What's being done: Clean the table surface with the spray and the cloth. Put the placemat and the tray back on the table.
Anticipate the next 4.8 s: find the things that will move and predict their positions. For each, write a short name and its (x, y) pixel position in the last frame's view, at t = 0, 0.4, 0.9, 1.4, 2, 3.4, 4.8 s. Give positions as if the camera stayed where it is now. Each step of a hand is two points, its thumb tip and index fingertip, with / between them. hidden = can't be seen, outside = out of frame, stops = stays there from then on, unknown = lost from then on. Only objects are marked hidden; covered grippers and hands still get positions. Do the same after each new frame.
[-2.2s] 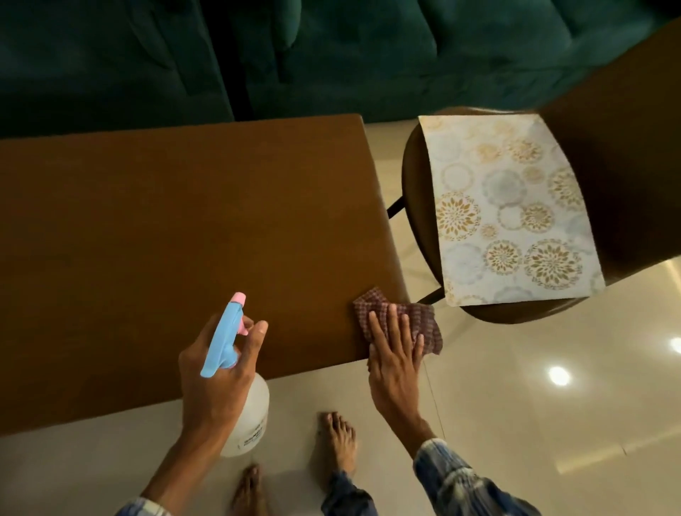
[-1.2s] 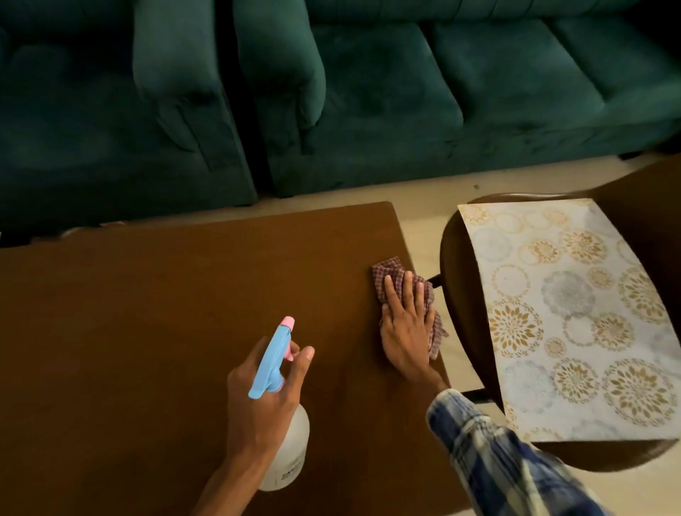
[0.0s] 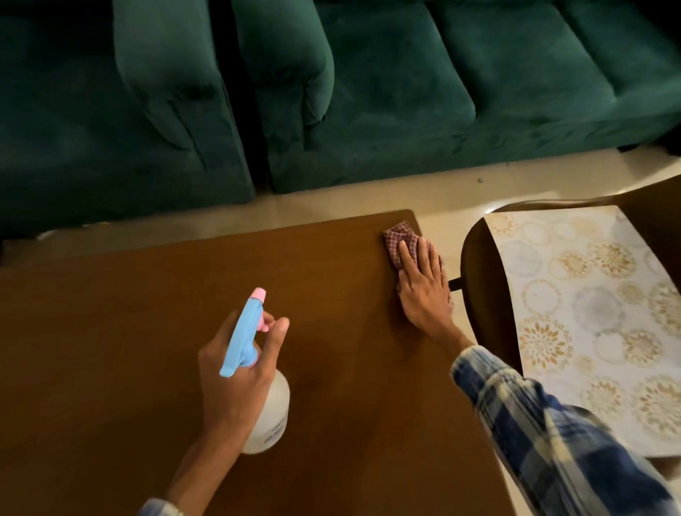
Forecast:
white spray bottle with blue and pink nozzle: (255, 383) (264, 501) outside outside outside outside outside
maroon checkered cloth: (413, 255) (344, 417) (469, 468) outside (455, 480) (458, 475) (458, 475)
white placemat with gold floral pattern: (596, 325) (596, 325) (596, 325) (596, 325) (596, 325) (592, 330) (53, 410)
left hand: (282, 323)/(269, 316) (296, 444)/(270, 428) outside outside outside (587, 382)/(547, 340) outside
right hand: (402, 269)/(406, 240) (328, 471)/(306, 431) (450, 505)/(447, 456) outside outside/(427, 468) (663, 374)/(673, 350) (58, 303)/(8, 286)

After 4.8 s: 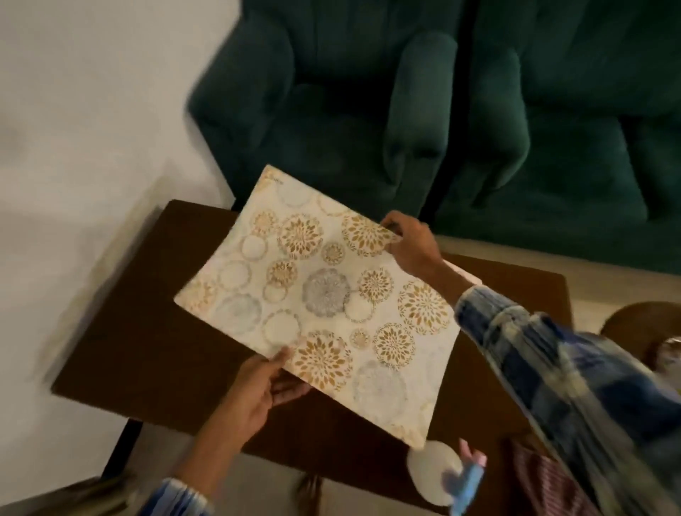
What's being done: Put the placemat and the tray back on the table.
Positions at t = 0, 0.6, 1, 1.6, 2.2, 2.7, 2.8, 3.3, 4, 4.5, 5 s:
white placemat with gold floral pattern: (328, 303) (310, 330) (315, 325) stops
oval tray with cups and yellow snack packets: hidden hidden hidden outside outside outside outside (651, 377) (188, 305) (173, 293) (171, 292)
left hand: (293, 352)/(296, 351) (272, 346)/(265, 335) (289, 354)/(293, 314) (362, 320)/(362, 284) outside (675, 403)/(663, 392) (676, 399)/(661, 386) (586, 336)/(583, 322) (137, 273)/(148, 268) (134, 269)/(141, 267) (134, 271)/(140, 268)
right hand: (389, 247)/(380, 232) (340, 307)/(348, 275) (333, 337)/(350, 306) (400, 325)/(424, 292) outside outside outside outside (237, 301)/(237, 297) (210, 287)/(213, 282) (208, 291)/(214, 285)

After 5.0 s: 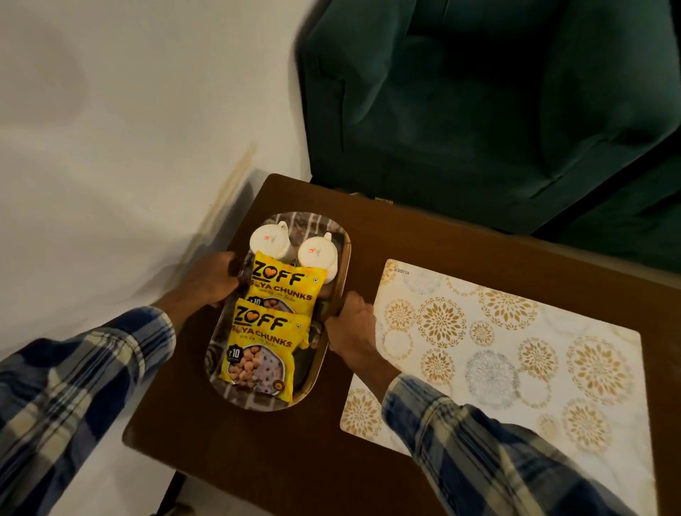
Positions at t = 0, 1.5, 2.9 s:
left hand: (233, 277)/(239, 273) outside unknown
right hand: (334, 316)/(339, 306) outside unknown

